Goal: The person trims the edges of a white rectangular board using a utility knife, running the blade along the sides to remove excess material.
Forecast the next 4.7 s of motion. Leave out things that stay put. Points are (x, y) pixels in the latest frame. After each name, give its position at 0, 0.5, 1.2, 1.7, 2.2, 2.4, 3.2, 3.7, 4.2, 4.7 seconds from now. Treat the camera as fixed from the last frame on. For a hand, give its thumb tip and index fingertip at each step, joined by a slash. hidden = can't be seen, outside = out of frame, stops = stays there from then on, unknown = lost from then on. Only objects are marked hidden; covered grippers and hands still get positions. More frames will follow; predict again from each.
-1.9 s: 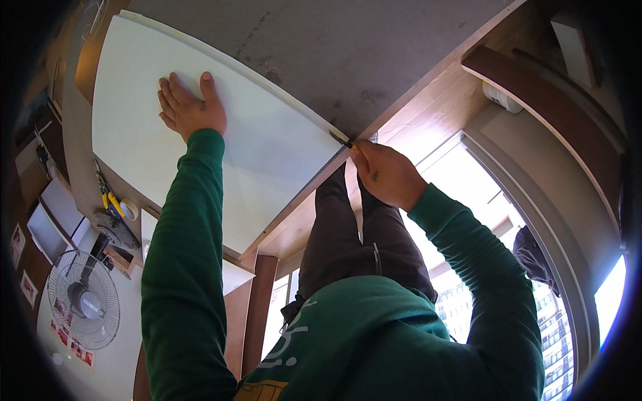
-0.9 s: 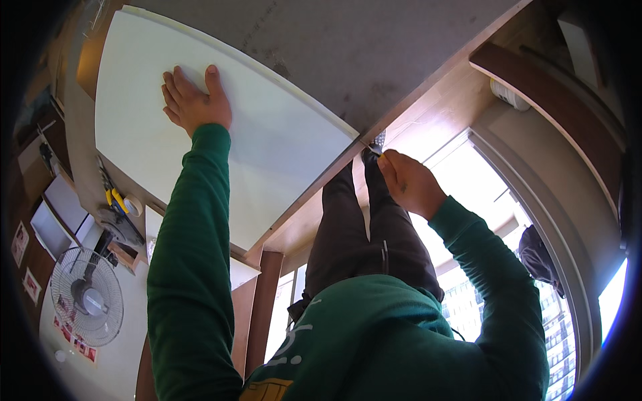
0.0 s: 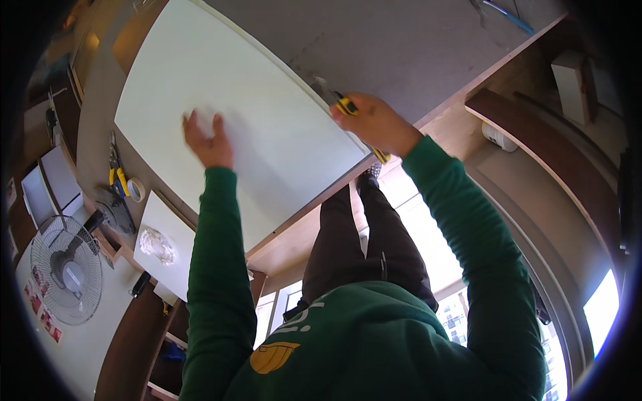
large white rectangular board: (231, 124) (231, 129) (225, 123) (244, 143) stops
yellow and black utility knife: (353, 118) (336, 113) (320, 97) (404, 174) (396, 184) (394, 184) (407, 183) (409, 180) (410, 175) (412, 170)
left hand: (218, 117)/(191, 112) (199, 192)/(184, 195) (180, 182)/(172, 185) (352, 199)/(363, 189) (354, 183)/(362, 168) (359, 181)/(369, 166) (378, 178)/(376, 154) (380, 176)/(375, 150) (377, 175)/(373, 153) (375, 176)/(375, 158)
right hand: (337, 117)/(343, 118) (315, 110)/(319, 111) (299, 95)/(304, 92) (402, 155)/(398, 149) (401, 164)/(389, 151) (399, 162)/(387, 150) (405, 160)/(392, 150) (405, 157)/(395, 145) (405, 151)/(399, 143) (407, 149)/(398, 142)

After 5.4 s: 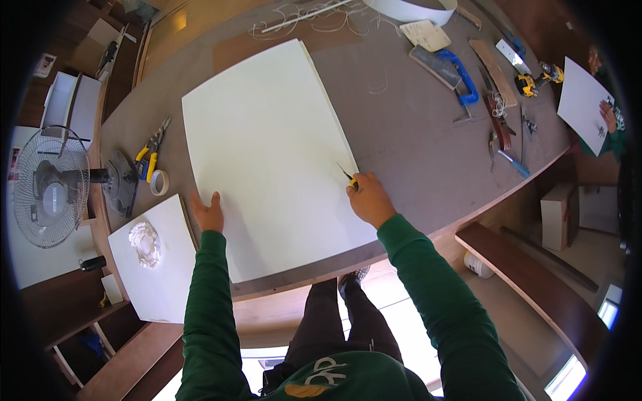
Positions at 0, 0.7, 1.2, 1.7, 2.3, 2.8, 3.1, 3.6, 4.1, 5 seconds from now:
yellow and black utility knife: (359, 190) (343, 157) (353, 189) (384, 199) (375, 198) (343, 141) (337, 133) (363, 193) (318, 77) (297, 75)
left hand: (215, 193)/(195, 189) (211, 178)/(199, 177) (209, 201)/(197, 197) (240, 185)/(215, 171) (320, 130)/(299, 106) stops
right hand: (349, 187)/(354, 182) (341, 161)/(342, 162) (345, 186)/(350, 188) (370, 187)/(376, 188) (373, 192)/(369, 191) (342, 141)/(343, 133) (337, 133)/(337, 128) (362, 195)/(362, 181) (318, 72)/(320, 84) (297, 77)/(294, 83)

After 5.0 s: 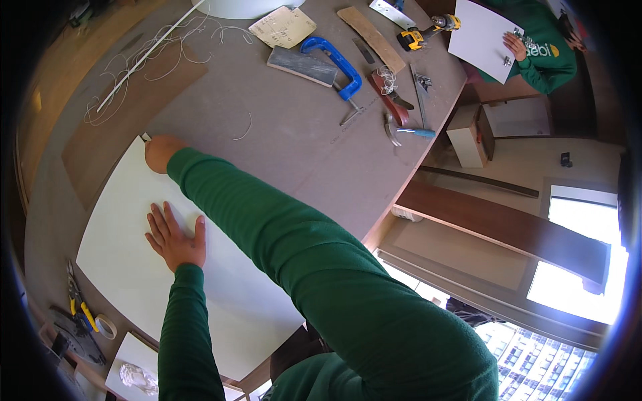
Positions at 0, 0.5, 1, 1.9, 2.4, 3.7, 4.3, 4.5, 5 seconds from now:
yellow and black utility knife: (152, 145) (171, 144) (228, 212) (188, 160) (165, 141) (288, 251) (178, 150) (177, 148) (196, 170)
left hand: (197, 218)/(164, 201) (211, 212)/(173, 193) (208, 211)/(170, 192) unknown
right hand: (153, 150)/(154, 155) (166, 145)/(171, 158) (210, 198)/(227, 216) (175, 142)/(186, 154) (158, 134)/(168, 145) (271, 241)/(281, 246) (162, 134)/(172, 153) (160, 131)/(174, 151) (185, 165)/(191, 171)

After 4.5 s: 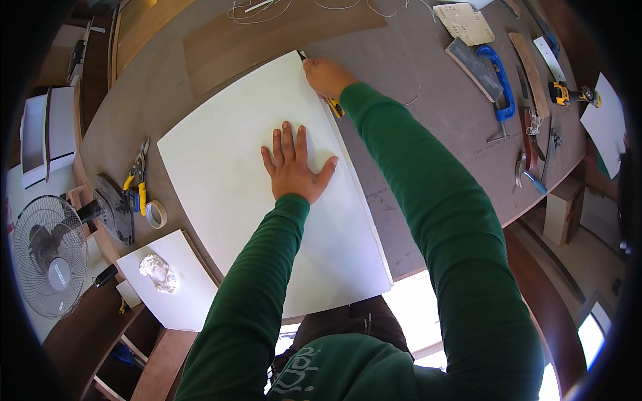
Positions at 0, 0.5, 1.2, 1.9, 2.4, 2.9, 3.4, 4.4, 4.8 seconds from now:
yellow and black utility knife: (320, 84) (333, 114) (387, 248) (331, 88) (320, 81) (337, 118) (335, 98) (344, 145) (370, 184)
right hand: (308, 61)/(315, 86) (325, 104)/(326, 112) (379, 238)/(385, 245) (330, 89)/(330, 100) (310, 66)/(314, 90) (332, 109)/(332, 130) (330, 80)/(330, 101) (334, 132)/(338, 150) (365, 168)/(367, 186)

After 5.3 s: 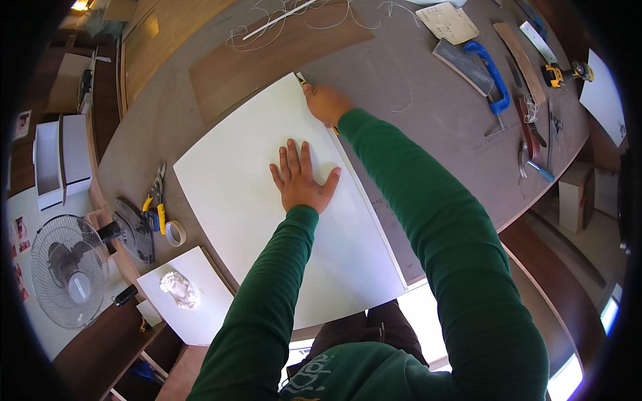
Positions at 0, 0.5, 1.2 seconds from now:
yellow and black utility knife: (312, 95) (334, 124) (394, 251)
right hand: (307, 85)/(315, 110) (320, 104)/(328, 131) (392, 246)/(398, 256)

